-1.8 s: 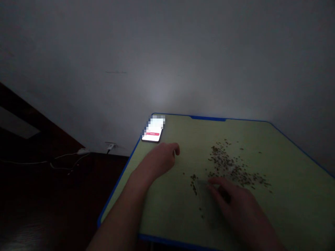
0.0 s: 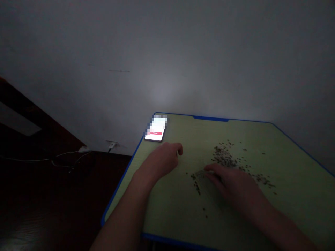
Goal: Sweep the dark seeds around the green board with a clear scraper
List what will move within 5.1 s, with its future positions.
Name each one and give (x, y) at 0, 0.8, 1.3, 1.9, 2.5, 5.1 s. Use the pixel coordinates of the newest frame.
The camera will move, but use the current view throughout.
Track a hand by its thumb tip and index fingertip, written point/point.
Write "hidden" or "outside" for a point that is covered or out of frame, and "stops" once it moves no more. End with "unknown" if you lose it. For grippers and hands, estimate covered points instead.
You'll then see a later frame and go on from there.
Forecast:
clear plastic scraper: (206, 183) (199, 187) (194, 213) (189, 232) (190, 223) (253, 143)
dark seeds: (229, 160) (231, 160) (234, 168) (234, 162) stops
right hand: (210, 174)/(205, 172) (191, 176)/(187, 178) (191, 200)/(188, 201) (184, 221)/(183, 225) (188, 218)/(185, 219) (259, 139)/(260, 146)

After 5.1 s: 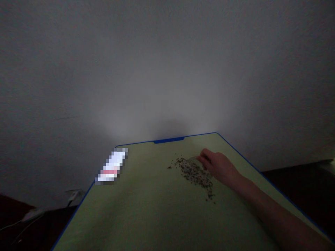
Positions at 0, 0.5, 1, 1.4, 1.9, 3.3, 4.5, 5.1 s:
clear plastic scraper: (196, 162) (210, 151) (216, 176) (210, 191) (187, 166) (186, 149) (190, 191) (206, 192)
dark seeds: (195, 174) (195, 174) (193, 173) (194, 174) (182, 168) (184, 164) (182, 173) (182, 175)
right hand: (198, 158)/(202, 163) (213, 148)/(216, 154) (224, 175)/(221, 179) (215, 188)/(213, 194) (188, 162)/(186, 164) (185, 147)/(184, 147) (189, 180)/(187, 178) (205, 185)/(205, 187)

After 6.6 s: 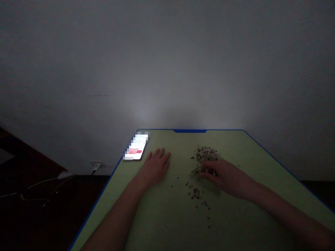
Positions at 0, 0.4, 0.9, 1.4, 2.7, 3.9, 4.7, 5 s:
clear plastic scraper: (206, 182) (214, 181) (220, 198) (213, 192) (217, 200) (214, 151) (237, 181) (243, 208)
dark seeds: (203, 164) (204, 163) (205, 164) (205, 163) (204, 164) (206, 158) (202, 168) (204, 169)
right hand: (202, 174)/(203, 178) (209, 174)/(212, 181) (215, 190)/(220, 197) (206, 185)/(207, 190) (218, 192)/(221, 201) (212, 145)/(213, 149) (233, 172)/(238, 181) (243, 198)/(238, 197)

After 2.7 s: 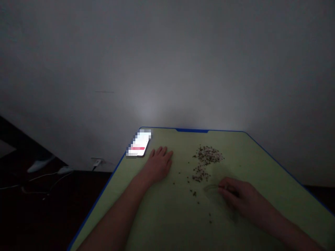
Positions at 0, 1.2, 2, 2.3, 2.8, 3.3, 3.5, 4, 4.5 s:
clear plastic scraper: (218, 197) (216, 151) (238, 180) (243, 206) (205, 215) (208, 226) (203, 225) (198, 214) (195, 219)
dark seeds: (206, 162) (208, 157) (204, 166) (205, 168) stops
right hand: (219, 189)/(222, 198) (214, 145)/(215, 148) (235, 171)/(239, 180) (244, 196)/(239, 195) (207, 203)/(202, 199) (209, 211)/(203, 205) (203, 211)/(198, 206) (200, 202)/(196, 197) (197, 206)/(192, 200)

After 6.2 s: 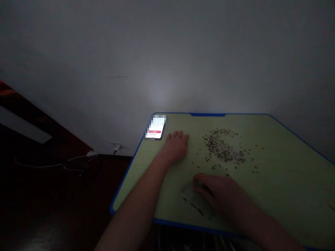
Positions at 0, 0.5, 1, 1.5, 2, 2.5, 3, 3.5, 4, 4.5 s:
clear plastic scraper: (196, 199) (189, 213) (191, 214) (190, 215) (195, 184) (227, 144) (238, 122) (227, 115) (222, 120) (245, 125)
dark seeds: (224, 149) (223, 149) (223, 149) (223, 149) (223, 149) (219, 141) (226, 135) (224, 134) (224, 134) (221, 135)
left hand: (187, 143)/(188, 136) (187, 143)/(188, 136) (187, 143)/(188, 137) (187, 143)/(188, 136) (186, 142)/(187, 135) (180, 143)/(185, 135) stops
right hand: (199, 187)/(195, 187) (192, 201)/(187, 204) (193, 204)/(188, 207) (193, 208)/(190, 211) (200, 179)/(197, 176) (227, 140)/(228, 140) (238, 118)/(240, 120) (226, 113)/(227, 111) (226, 117)/(219, 119) (254, 121)/(245, 123)

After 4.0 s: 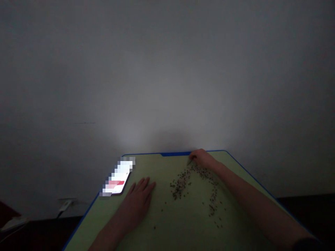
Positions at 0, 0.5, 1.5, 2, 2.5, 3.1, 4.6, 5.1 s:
clear plastic scraper: (192, 161) (212, 165) (238, 179) (239, 218) (196, 231) (197, 226) (166, 216) (211, 208)
dark seeds: (196, 176) (194, 178) (194, 180) (196, 180) (193, 184) (193, 183) (197, 178) (190, 183)
right hand: (195, 159)/(189, 160) (217, 161)/(212, 163) (243, 176)/(233, 171) (239, 214)/(225, 202) (199, 224)/(194, 212) (197, 217)/(190, 209) (164, 207)/(160, 208) (209, 201)/(203, 197)

